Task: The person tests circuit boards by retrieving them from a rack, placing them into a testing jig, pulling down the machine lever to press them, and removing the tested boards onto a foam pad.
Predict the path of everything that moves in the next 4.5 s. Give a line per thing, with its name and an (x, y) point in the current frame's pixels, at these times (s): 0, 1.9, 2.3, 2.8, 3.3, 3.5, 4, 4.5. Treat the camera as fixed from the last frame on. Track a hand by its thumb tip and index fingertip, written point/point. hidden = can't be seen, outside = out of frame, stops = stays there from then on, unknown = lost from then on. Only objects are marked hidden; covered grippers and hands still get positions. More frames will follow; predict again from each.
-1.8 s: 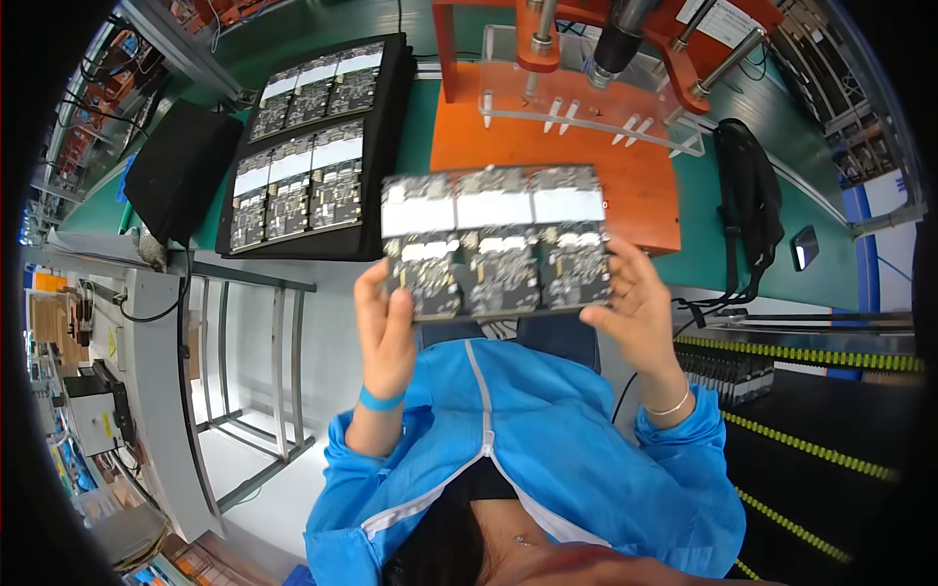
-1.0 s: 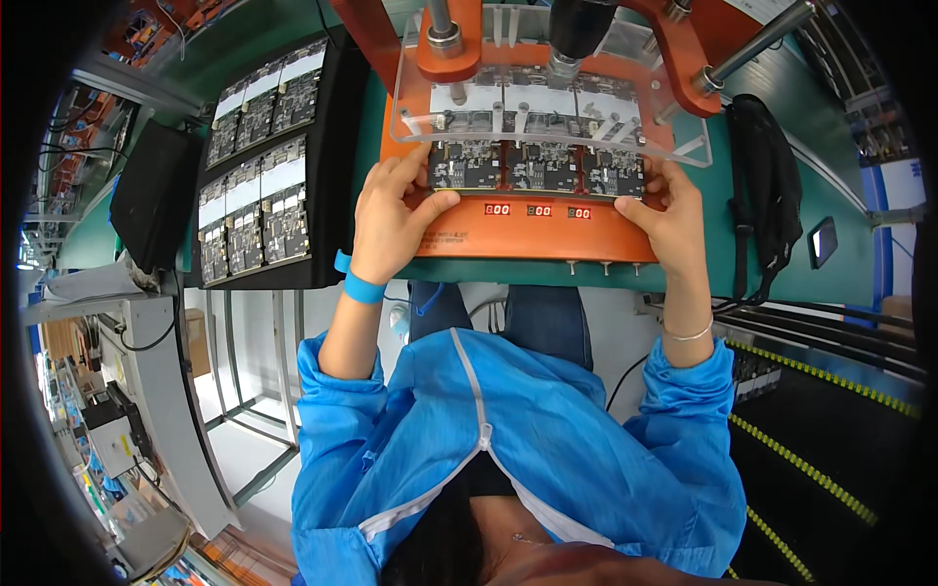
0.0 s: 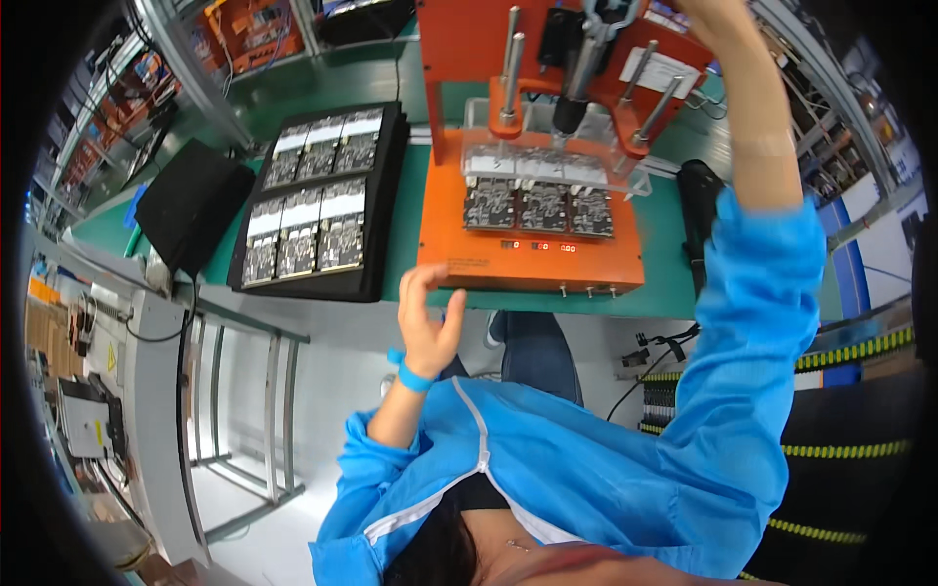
circuit board panel: hidden hidden hidden hidden (718, 412) (689, 425) (568, 366) (456, 329)
black foam pad loaded with circuit boards: (317, 193) (333, 89) (338, 75) stops
red-handled jig lever: (645, 7) (618, 85) stops
left hand: (458, 294)/(442, 270) (276, 289)/(302, 260) (271, 273)/(287, 249) (369, 296)/(370, 285) (432, 297)/(431, 281) (496, 321)/(502, 302) (440, 320)/(489, 327) (366, 350)/(382, 323)
right hand: outside (308, 96)/(307, 97) (341, 316)/(321, 292) (701, 407)/(732, 398) (673, 411)/(692, 402) (676, 450)/(689, 425) (604, 429)/(571, 412) (568, 206)/(591, 111)

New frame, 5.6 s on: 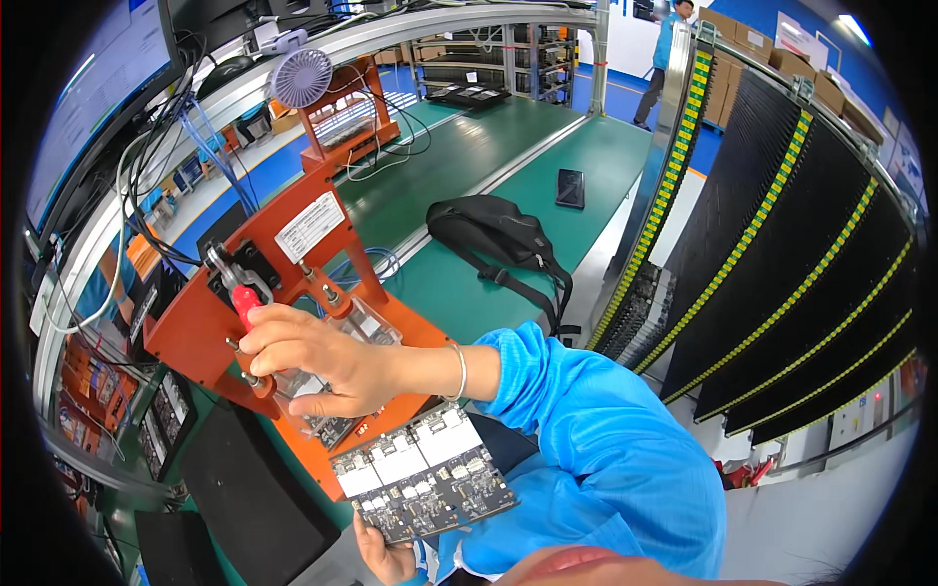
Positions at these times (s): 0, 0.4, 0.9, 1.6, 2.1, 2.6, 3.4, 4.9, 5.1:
red-handled jig lever: (252, 319) (251, 317) (251, 319) (239, 324) (265, 315) (246, 321) (246, 321) (280, 292) (262, 308)
left hand: (362, 525)/(355, 497) (364, 524)/(356, 492) (366, 525)/(356, 495) (363, 527)/(349, 496) (372, 544)/(366, 516) (366, 539)/(363, 511) (373, 532)/(372, 504) (383, 556)/(373, 530) (379, 553)/(369, 527)
right hand: (297, 407)/(256, 373) (299, 403)/(259, 373) (306, 403)/(259, 373) (298, 410)/(249, 380) (300, 402)/(252, 357) (262, 231)/(263, 171) (252, 176)/(242, 149) (277, 351)/(259, 306) (294, 349)/(260, 281)

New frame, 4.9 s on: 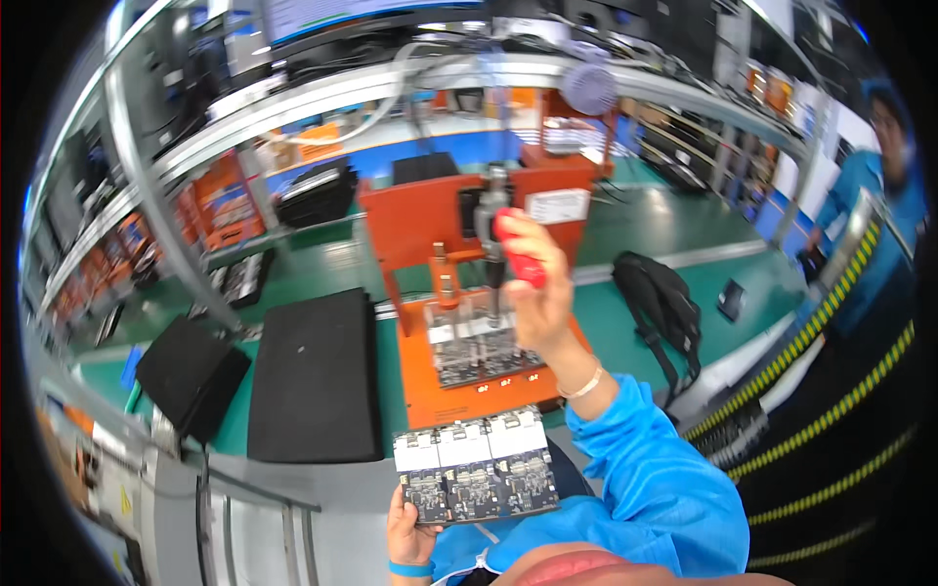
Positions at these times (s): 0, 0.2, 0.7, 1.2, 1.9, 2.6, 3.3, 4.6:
circuit board panel: (484, 346) (484, 346) (484, 346) (484, 346) (484, 346) (484, 346) (484, 346) (334, 346)
circuit board panel: (475, 467) (486, 465) (501, 464) (491, 464) (478, 463) (466, 468) (426, 464) (313, 529)
red-handled jig lever: (519, 246) (492, 248) (467, 243) (467, 243) (467, 243) (536, 252) hidden hidden
left hand: (405, 503)/(409, 478) (405, 498)/(409, 473) (408, 487)/(412, 463) (395, 488)/(397, 466) (400, 492)/(406, 469) (401, 503)/(404, 476) (366, 538)/(355, 510) outside
right hand: (503, 285)/(506, 244) (513, 293)/(511, 228) (716, 200)/(726, 169) (713, 198)/(723, 172) (641, 168)/(640, 153) (520, 283)/(535, 246) (579, 186)/(576, 187) (316, 378)/(313, 349)

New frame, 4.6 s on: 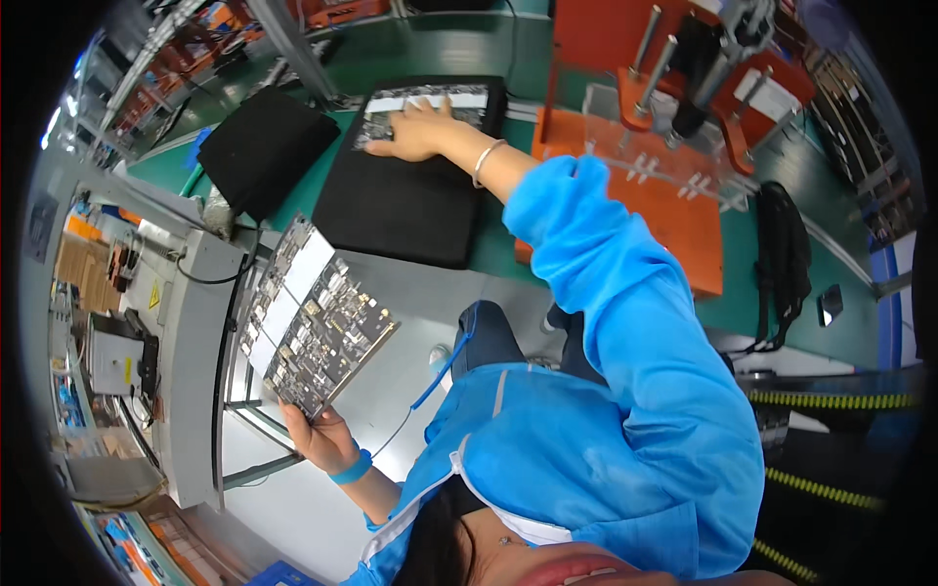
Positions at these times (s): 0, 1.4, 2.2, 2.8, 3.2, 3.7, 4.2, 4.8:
circuit board panel: (422, 117) (391, 119) stops
circuit board panel: (311, 318) (625, 191) (605, 182) (605, 173) stops
red-handled jig lever: hidden hidden outside outside (702, 36) (695, 39) (707, 50) (711, 48)
left hand: (285, 409)/(280, 384) (571, 225)/(552, 179) (534, 206)/(535, 175) (504, 174)/(497, 152) (492, 161)/(489, 148) (498, 161)/(494, 148) (494, 168)/(494, 156) (483, 156)/(483, 145)
right hand: (389, 147)/(397, 116) (680, 247)/(693, 215) (781, 77)/(794, 60) outside (633, 62)/(655, 55) (609, 107)/(643, 59) (629, 102)/(665, 60) (657, 281)/(678, 264)

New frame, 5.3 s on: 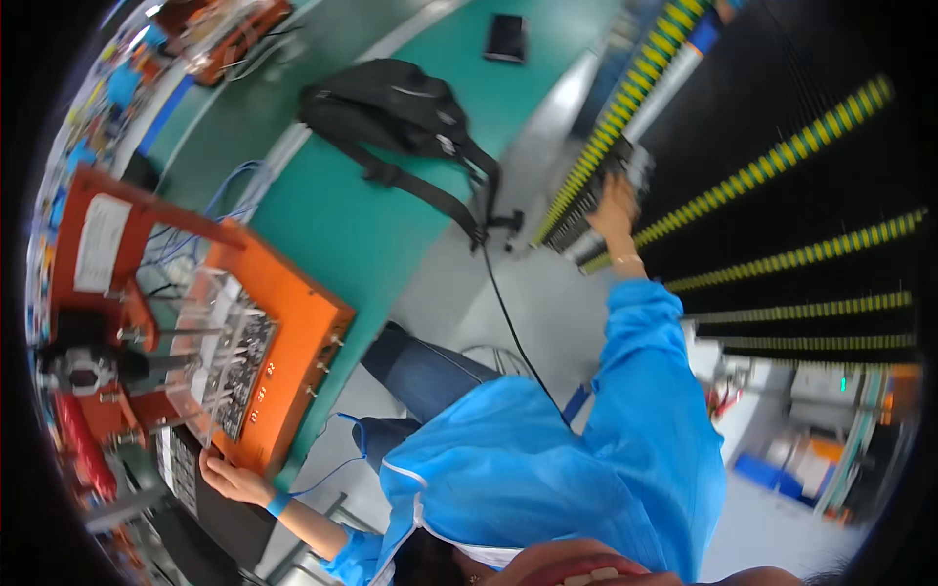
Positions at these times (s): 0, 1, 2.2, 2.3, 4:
circuit board panel: (627, 176) (411, 432) (287, 497) (284, 491) (267, 487)
red-handled jig lever: (85, 444) (85, 444) (105, 470) (104, 468) hidden
left hand: (205, 460)/(202, 448) (306, 476)/(343, 437) (309, 552)/(293, 525) (308, 550)/(294, 524) (293, 555)/(279, 532)
right hand: (588, 214)/(612, 173) (526, 442)/(451, 453) (129, 469)/(100, 444) (130, 468)/(103, 450) unknown

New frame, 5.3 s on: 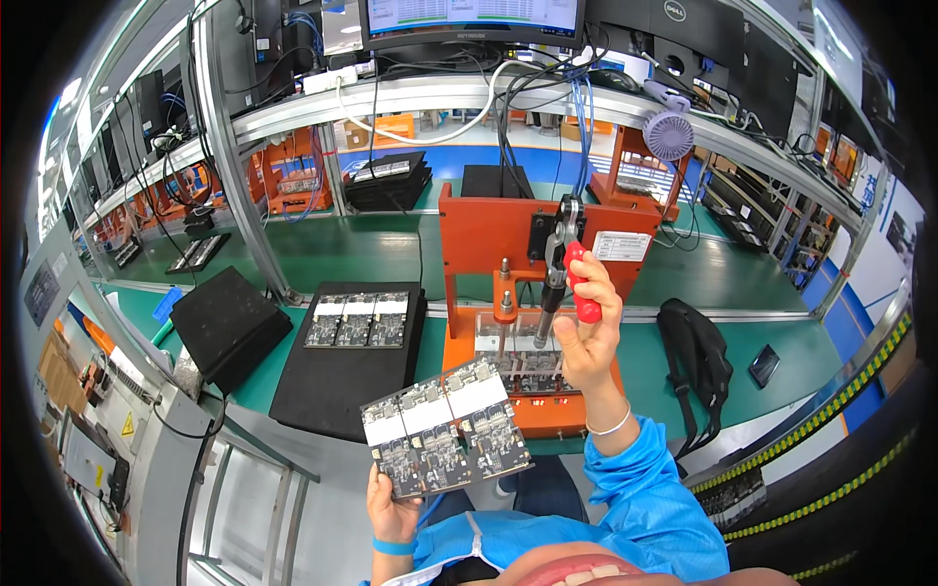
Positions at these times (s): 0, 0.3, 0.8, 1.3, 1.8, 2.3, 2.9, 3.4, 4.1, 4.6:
circuit board panel: (525, 363) (525, 363) (525, 363) (525, 363) (525, 363) (525, 363) (525, 363) (525, 363) (534, 358) (455, 423)
circuit board panel: (444, 429) (444, 428) (443, 428) (444, 429) (444, 429) (445, 429) (445, 435) (405, 422) (318, 427) (247, 456)
red-handled jig lever: (582, 283) (581, 283) (579, 282) (581, 282) (579, 283) (581, 280) (581, 287) (599, 196) hidden hidden
right hand: (553, 322)/(575, 290) (554, 323)/(573, 289) (555, 322)/(574, 289) (556, 323)/(575, 289) (553, 324)/(573, 290) (556, 321)/(575, 287) (559, 326)/(576, 293) (591, 148)/(601, 154) (549, 393)/(544, 365) (470, 447)/(454, 420)

